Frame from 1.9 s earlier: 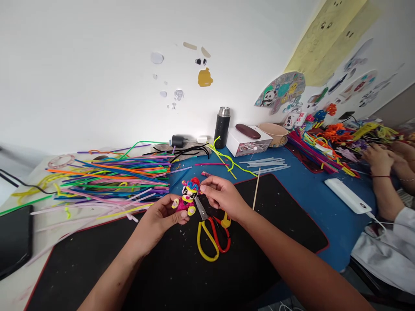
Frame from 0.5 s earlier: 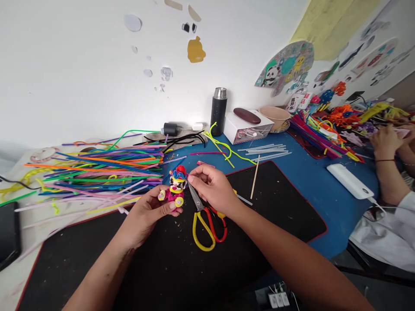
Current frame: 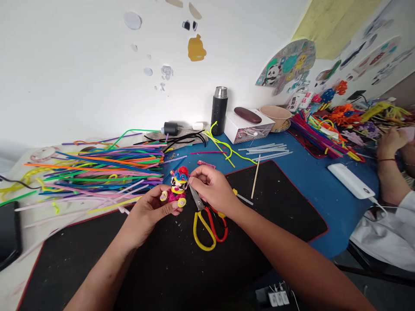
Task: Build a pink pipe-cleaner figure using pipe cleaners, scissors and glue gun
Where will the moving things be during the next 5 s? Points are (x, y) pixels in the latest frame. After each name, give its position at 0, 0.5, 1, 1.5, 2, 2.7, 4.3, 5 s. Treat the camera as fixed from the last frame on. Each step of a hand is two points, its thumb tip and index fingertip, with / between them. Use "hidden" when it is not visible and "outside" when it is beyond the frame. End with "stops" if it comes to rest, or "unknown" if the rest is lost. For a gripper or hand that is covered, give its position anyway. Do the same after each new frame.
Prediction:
pink pipe-cleaner figure: (176, 191) (177, 192) (176, 189) (175, 188) (173, 186) (174, 183) (175, 187) (178, 187)
left hand: (180, 203)/(176, 194) (181, 203)/(175, 196) (179, 202)/(175, 193) (178, 201)/(174, 193) (177, 198)/(172, 192) (176, 198)/(168, 189) (170, 194)/(176, 197) (172, 195)/(178, 197)
right hand: (188, 179)/(191, 182) (189, 181)/(191, 184) (190, 175)/(193, 180) (191, 175)/(194, 181) (196, 175)/(195, 181) (175, 198)/(179, 196) (190, 174)/(198, 183) (190, 176)/(197, 184)

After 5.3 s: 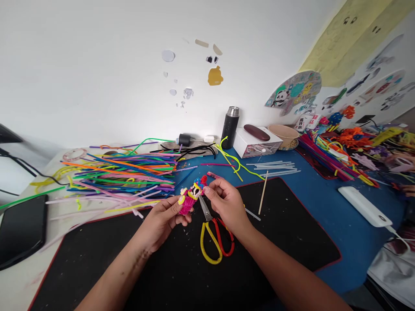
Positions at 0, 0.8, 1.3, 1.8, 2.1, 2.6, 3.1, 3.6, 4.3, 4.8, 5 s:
pink pipe-cleaner figure: (192, 195) (192, 196) (192, 196) (192, 196) (191, 197) (191, 196) (184, 191) (189, 193) (191, 196) stops
left hand: (188, 202)/(190, 206) (188, 203)/(191, 205) (187, 204)/(191, 206) (187, 203)/(191, 207) (187, 203)/(191, 207) (187, 204)/(189, 202) (186, 201)/(184, 197) (191, 207)/(189, 203) (195, 210)/(190, 205) stops
right hand: (204, 187)/(209, 194) (204, 186)/(209, 194) (204, 187)/(210, 194) (204, 186)/(210, 195) (204, 186)/(210, 194) (205, 185)/(210, 194) (208, 186)/(208, 193) (202, 188)/(201, 186) (203, 188)/(202, 188) (204, 188)/(204, 190) (204, 188)/(204, 190)

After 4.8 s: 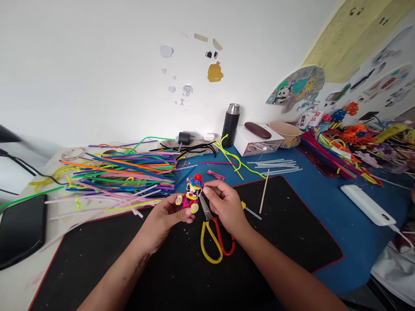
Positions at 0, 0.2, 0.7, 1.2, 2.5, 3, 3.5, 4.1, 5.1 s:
pink pipe-cleaner figure: (191, 195) (191, 195) (191, 196) (191, 196) (191, 195) (192, 196) (187, 191) (180, 187) (177, 185)
left hand: (195, 209)/(191, 205) (195, 210)/(191, 207) (195, 210)/(191, 207) (195, 210)/(191, 208) (195, 209)/(190, 207) (194, 210)/(191, 207) (192, 205)/(187, 198) (187, 200)/(177, 188) (184, 198)/(176, 187)
right hand: (204, 187)/(204, 189) (204, 187)/(204, 190) (203, 187)/(204, 191) (203, 187)/(203, 191) (204, 188)/(204, 187) (204, 188)/(204, 189) (207, 187)/(205, 188) (195, 199)/(194, 197) (201, 188)/(201, 188)

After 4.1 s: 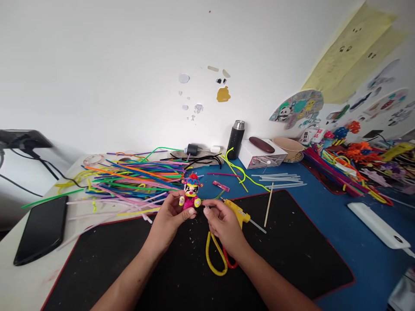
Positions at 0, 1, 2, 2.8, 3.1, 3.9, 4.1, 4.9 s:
pink pipe-cleaner figure: (190, 194) (187, 192) (198, 200) stops
left hand: (196, 207)/(186, 196) (194, 205)/(185, 195) (202, 214)/(195, 201) (202, 216)/(196, 203) stops
right hand: (204, 207)/(202, 206) (210, 196)/(208, 197) (208, 196)/(207, 190) (209, 198)/(207, 192) stops

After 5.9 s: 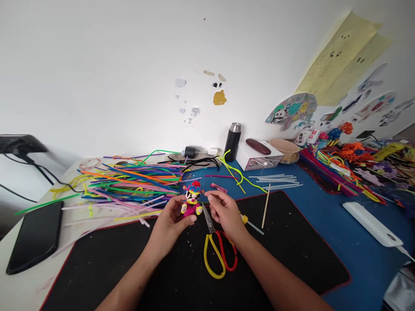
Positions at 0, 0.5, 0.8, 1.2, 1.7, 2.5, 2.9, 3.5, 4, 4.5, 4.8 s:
pink pipe-cleaner figure: (192, 201) (196, 208) (197, 209) (198, 209) (199, 210) (195, 204) (195, 204) (193, 203) (195, 205) (193, 211) (189, 216)
left hand: (198, 215)/(188, 201) (200, 223)/(193, 205) (199, 227)/(195, 207) (200, 228)/(197, 208) (201, 227)/(198, 206) (195, 220)/(192, 208) (194, 215)/(191, 205) (193, 214)/(188, 204) (194, 220)/(190, 200) (181, 212)/(177, 214) (164, 194)/(161, 197)
right hand: (208, 194)/(204, 196) (217, 186)/(208, 192) (211, 195)/(206, 196) (211, 193)/(209, 204) (211, 193)/(210, 205) (209, 199)/(206, 208) (196, 216)/(196, 210) (193, 216)/(193, 212) (194, 217)/(197, 215) (195, 223)/(201, 223) (193, 230)/(199, 229)

